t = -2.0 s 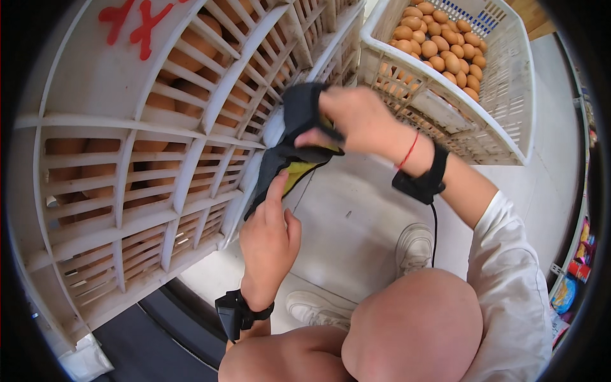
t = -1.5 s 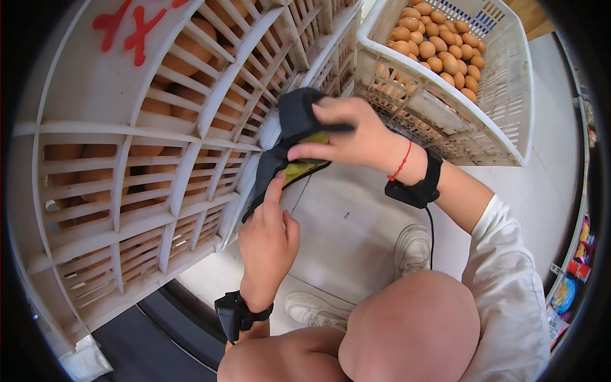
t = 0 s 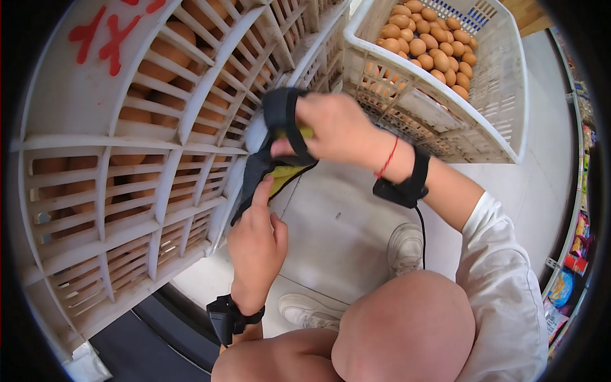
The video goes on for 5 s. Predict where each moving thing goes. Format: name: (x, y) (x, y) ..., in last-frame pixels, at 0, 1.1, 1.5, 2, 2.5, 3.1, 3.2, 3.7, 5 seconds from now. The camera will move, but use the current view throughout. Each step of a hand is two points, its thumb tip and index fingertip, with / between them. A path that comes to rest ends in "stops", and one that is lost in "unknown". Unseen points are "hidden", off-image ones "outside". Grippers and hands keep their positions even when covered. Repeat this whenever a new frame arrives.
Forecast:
dark grey and yellow cleaning cloth: (277, 151) (289, 147) (282, 155) (286, 150) (294, 139) (294, 137) (283, 138) (292, 142) (304, 138)
left hand: (273, 219)/(265, 183) (271, 216)/(267, 178) (271, 215)/(267, 178) (272, 215)/(268, 176) (271, 214)/(268, 177) (271, 214)/(268, 177) (272, 214)/(269, 176) (268, 218)/(256, 185) (260, 219)/(251, 192)
right hand: (281, 153)/(303, 123) (282, 140)/(313, 114) (285, 143)/(303, 118) (284, 144)/(305, 113) (294, 122)/(310, 100) (291, 124)/(318, 101) (287, 148)/(301, 118) (289, 130)/(319, 111) (332, 105)/(317, 95)

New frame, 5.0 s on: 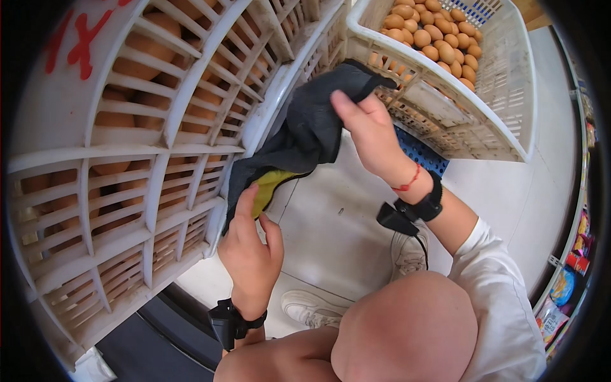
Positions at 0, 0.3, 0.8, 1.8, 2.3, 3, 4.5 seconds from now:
dark grey and yellow cleaning cloth: (304, 134) (351, 146) (321, 154) (298, 138) (308, 121) (293, 135) (316, 124)
right hand: (331, 98)/(315, 88) (406, 121)/(364, 109) (333, 157)/(321, 132) (290, 140)/(280, 111) (290, 126)/(292, 95) (286, 123)/(286, 104) (304, 130)/(312, 112)

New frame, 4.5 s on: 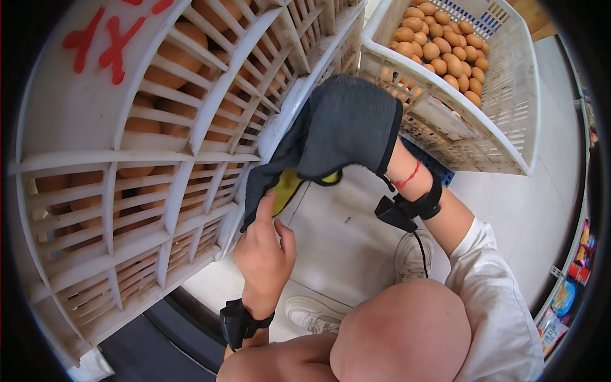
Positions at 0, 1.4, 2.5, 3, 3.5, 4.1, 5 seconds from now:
dark grey and yellow cleaning cloth: (329, 134) (319, 139) (342, 122) (332, 135) (329, 132) (319, 157) (325, 138)
left hand: (275, 221)/(268, 192) (292, 215)/(286, 181) (314, 211)/(294, 174) (305, 212)/(275, 180) (295, 211)/(267, 180) stops
right hand: (318, 139)/(326, 122) (308, 138)/(321, 126) (325, 112)/(319, 90) (334, 99)/(326, 83) (386, 131)/(368, 116) (334, 156)/(325, 139) (357, 112)/(344, 96)

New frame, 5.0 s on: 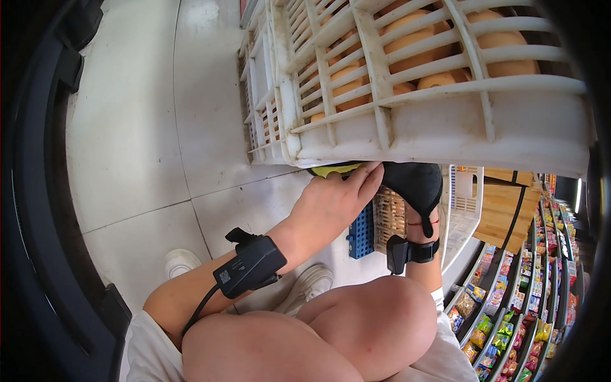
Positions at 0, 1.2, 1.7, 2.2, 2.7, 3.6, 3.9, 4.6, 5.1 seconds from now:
dark grey and yellow cleaning cloth: (409, 180) (410, 180) (414, 179) (421, 173) (410, 177) (430, 199) (449, 244) (488, 370) hidden
left hand: (345, 197)/(372, 164) (350, 194)/(375, 166) (345, 196)/(374, 163) (346, 195)/(375, 163) (343, 195)/(371, 163) (365, 203)/(400, 158) (371, 245)/(414, 213) outside/(503, 347) outside/(508, 376)
right hand: (420, 185)/(411, 168) (423, 179)/(414, 159) (417, 178)/(411, 158) (429, 170)/(421, 151) (402, 204)/(396, 182) (341, 261)/(334, 240) (341, 248)/(334, 226) (526, 246)/(523, 222) unknown

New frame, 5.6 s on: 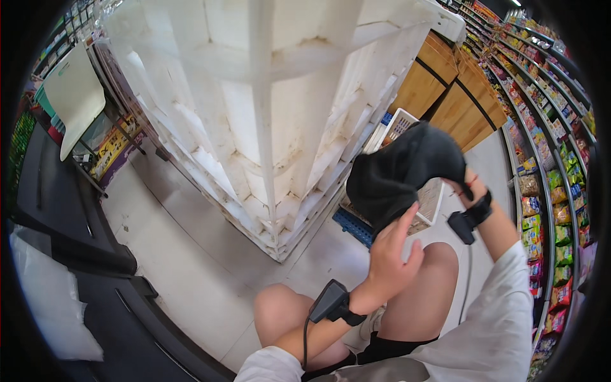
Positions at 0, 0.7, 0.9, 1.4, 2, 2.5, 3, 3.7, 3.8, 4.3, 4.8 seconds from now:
dark grey and yellow cleaning cloth: (401, 170) (354, 183) (347, 182) (342, 186) (343, 187) (340, 184) (338, 181) (355, 179) (360, 175) (349, 164) (351, 166)
left hand: (416, 243)/(415, 207) (348, 217)/(348, 208) (347, 215)/(348, 207) (340, 217)/(340, 212) (341, 218)/(339, 212) (337, 206)/(323, 191) (346, 208)/(331, 187) (360, 218)/(335, 193) (366, 213)/(341, 187) (357, 198)/(334, 173) (356, 200)/(333, 175)
right hand: (422, 144)/(412, 137) (347, 180)/(349, 179) (339, 179)/(340, 177) (337, 173)/(339, 172) (344, 174)/(343, 174) (337, 175)/(337, 175) (339, 179)/(339, 178) (342, 175)/(348, 168) (345, 169)/(350, 160) (346, 157)/(347, 150) (341, 161)/(342, 156)

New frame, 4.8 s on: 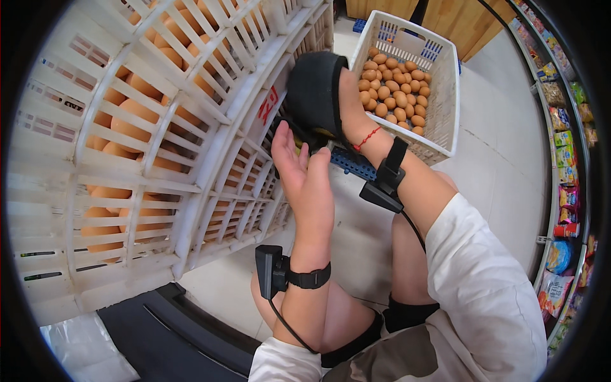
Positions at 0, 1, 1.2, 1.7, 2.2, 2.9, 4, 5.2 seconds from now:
dark grey and yellow cleaning cloth: (312, 100) (316, 109) (315, 105) (313, 112) (337, 142) (319, 125) (323, 129) (314, 120)
right hand: (303, 96)/(303, 89) (304, 107)/(307, 102) (303, 99)/(305, 96) (304, 109)/(306, 103) (322, 136)/(329, 130) (309, 122)/(312, 109) (314, 121)/(316, 116) (316, 113)/(316, 109)

